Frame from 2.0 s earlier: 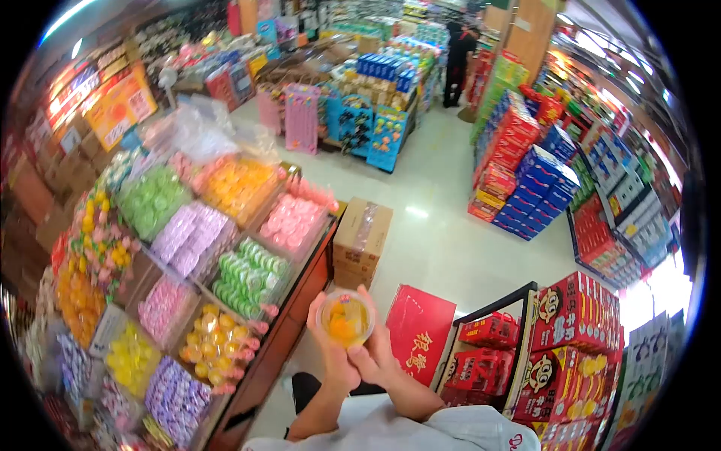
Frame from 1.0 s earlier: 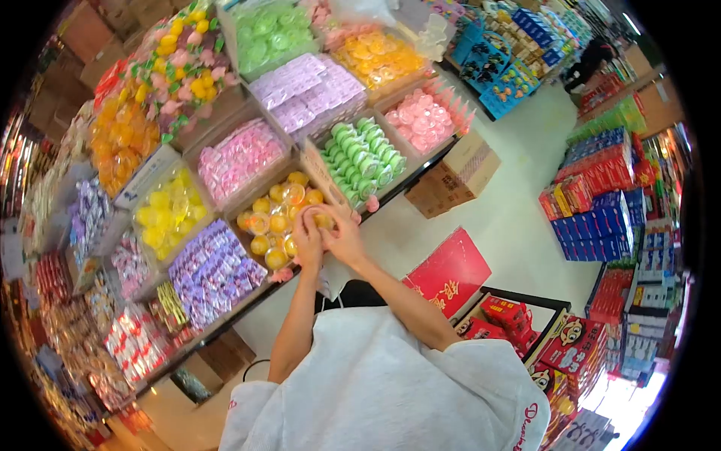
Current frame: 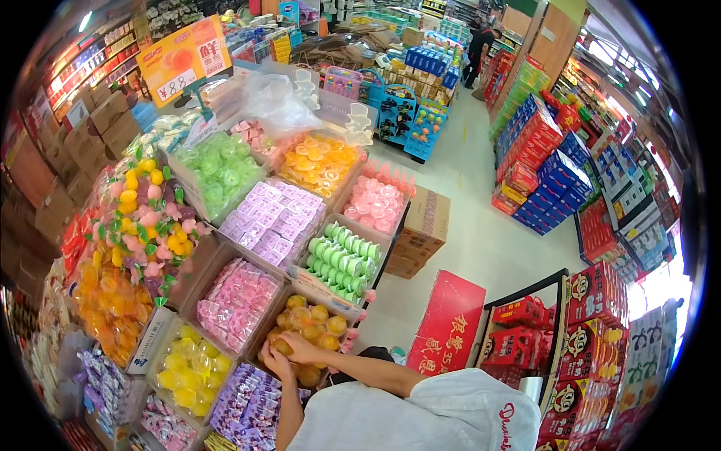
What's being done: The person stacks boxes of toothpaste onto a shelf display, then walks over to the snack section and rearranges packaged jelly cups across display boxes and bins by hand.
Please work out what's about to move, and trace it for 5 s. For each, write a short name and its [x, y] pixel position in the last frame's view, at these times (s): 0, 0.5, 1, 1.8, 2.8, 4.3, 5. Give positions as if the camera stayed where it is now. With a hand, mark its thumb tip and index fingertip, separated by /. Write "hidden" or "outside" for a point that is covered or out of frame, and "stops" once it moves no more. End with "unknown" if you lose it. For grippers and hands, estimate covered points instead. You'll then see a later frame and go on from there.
orange fruit jelly cup: [282, 347] [277, 353] [281, 354] [294, 350] [302, 361] [302, 359] hidden
left hand: [270, 347]/[267, 341] [280, 352]/[266, 354] [281, 352]/[271, 352] [289, 353]/[282, 350] [287, 358]/[282, 355] [304, 359]/[287, 356] [326, 334]/[320, 335]
right hand: [283, 357]/[276, 337] [284, 357]/[276, 346] [288, 360]/[277, 348] [292, 360]/[287, 345] [305, 361]/[310, 354] [320, 357]/[318, 348] [388, 357]/[382, 356]

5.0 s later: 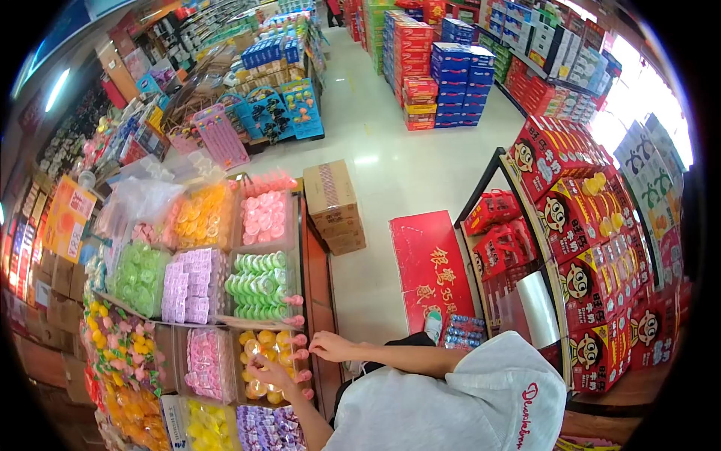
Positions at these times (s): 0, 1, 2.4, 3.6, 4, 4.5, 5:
orange fruit jelly cup: hidden [612, 223] [610, 224] [568, 252] [544, 249] [507, 252] [453, 277]
left hand: [256, 358]/[255, 360] [478, 270]/[474, 265] [597, 227]/[607, 215] [551, 271]/[559, 251] [533, 266]/[534, 243] [509, 278]/[499, 246] [461, 304]/[439, 271]
right hand: [315, 354]/[310, 355] [506, 254]/[505, 246] [599, 231]/[614, 223] [553, 264]/[570, 255] [536, 262]/[551, 244] [497, 271]/[504, 247] [451, 296]/[455, 263]

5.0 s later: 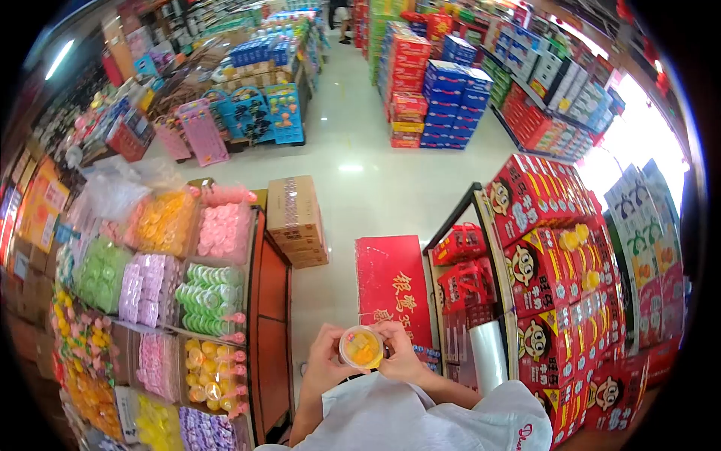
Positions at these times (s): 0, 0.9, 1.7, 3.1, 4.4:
orange fruit jelly cup: [362, 347] [208, 367] [204, 366] hidden hidden
left hand: [371, 371]/[352, 335] [225, 382]/[212, 353] [204, 362]/[204, 357] [220, 362]/[203, 347] [178, 343]/[170, 337]
right hand: [364, 360]/[375, 327] [225, 375]/[224, 343] [214, 368]/[204, 355] [221, 367]/[209, 350] [224, 363]/[221, 357]

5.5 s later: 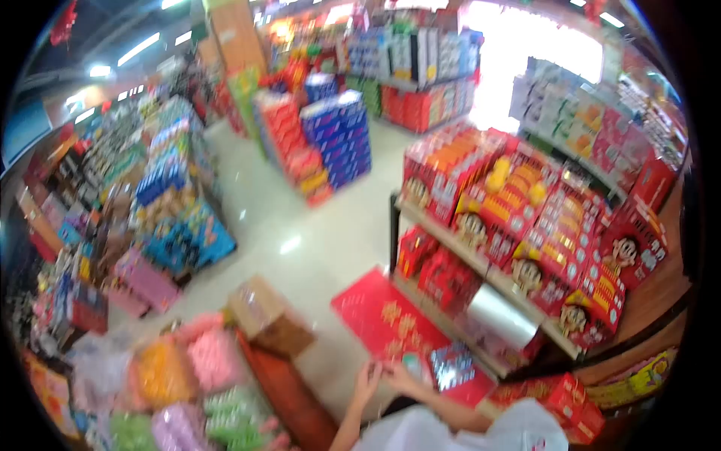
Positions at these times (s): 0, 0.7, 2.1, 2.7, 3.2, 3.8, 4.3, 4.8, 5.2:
orange fruit jelly cup: [539, 192] [539, 192] [538, 194] [529, 201] [504, 225] [448, 275] [405, 304] [366, 350] [335, 389]
left hand: [380, 368]/[379, 361] [445, 305]/[444, 300] [543, 205]/[531, 187] [526, 217]/[522, 193] [498, 240]/[496, 222] [443, 279]/[440, 270] [391, 308]/[390, 304] [348, 351]/[354, 362] [315, 387]/[321, 400]
right hand: [378, 372]/[373, 366] [454, 292]/[449, 289] [536, 201]/[541, 194] [527, 209]/[531, 194] [508, 227]/[502, 222] [454, 273]/[446, 270] [407, 299]/[398, 298] [371, 358]/[359, 340] [347, 413]/[327, 377]

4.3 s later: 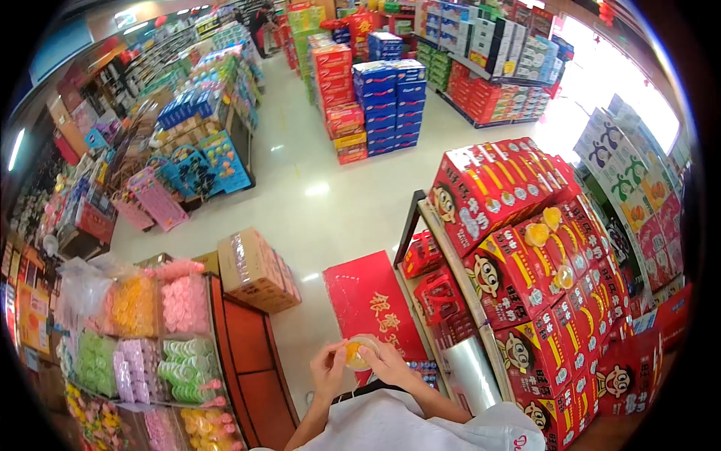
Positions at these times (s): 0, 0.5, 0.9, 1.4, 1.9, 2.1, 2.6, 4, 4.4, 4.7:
orange fruit jelly cup: [359, 353] [284, 388] [237, 411] [193, 437] [193, 435] [188, 433] [176, 442] outside stops
left hand: [342, 351]/[345, 344] [279, 377]/[281, 388] [237, 394]/[240, 406] [200, 423]/[201, 433] [203, 424]/[201, 429] [198, 425]/[198, 422] [184, 438]/[191, 438] outside stops
right hand: [362, 351]/[357, 341] [296, 396]/[296, 368] [254, 430]/[248, 393] [213, 445]/[206, 420] [213, 442]/[207, 419] [212, 440]/[202, 418] [201, 446]/[186, 430] outside/[194, 448] stops

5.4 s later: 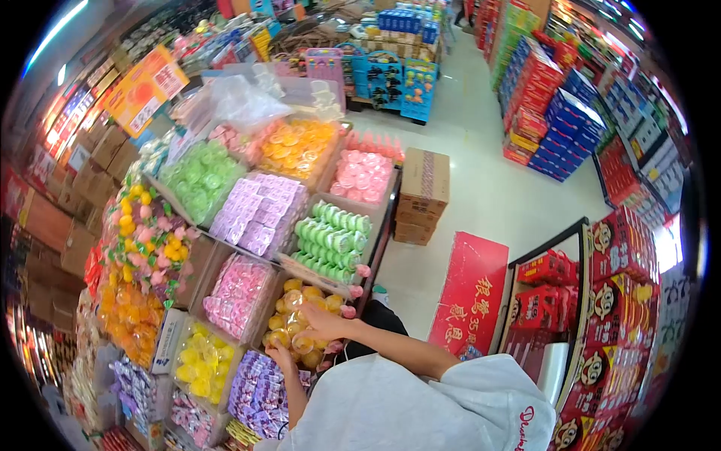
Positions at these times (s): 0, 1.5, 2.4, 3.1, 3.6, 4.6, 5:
orange fruit jelly cup: hidden hidden [647, 332] [640, 333] [635, 331] [631, 303] [618, 297]
left hand: [275, 339]/[269, 341] [374, 275]/[361, 268] [592, 352]/[597, 346] [627, 336]/[639, 321] [625, 339]/[636, 321] [614, 330]/[613, 299] [604, 323]/[608, 292]
right hand: [305, 337]/[298, 314] [472, 318]/[468, 314] [630, 349]/[639, 350] [631, 336]/[639, 333] [627, 335]/[633, 334] [627, 321]/[624, 317] [612, 312]/[608, 290]

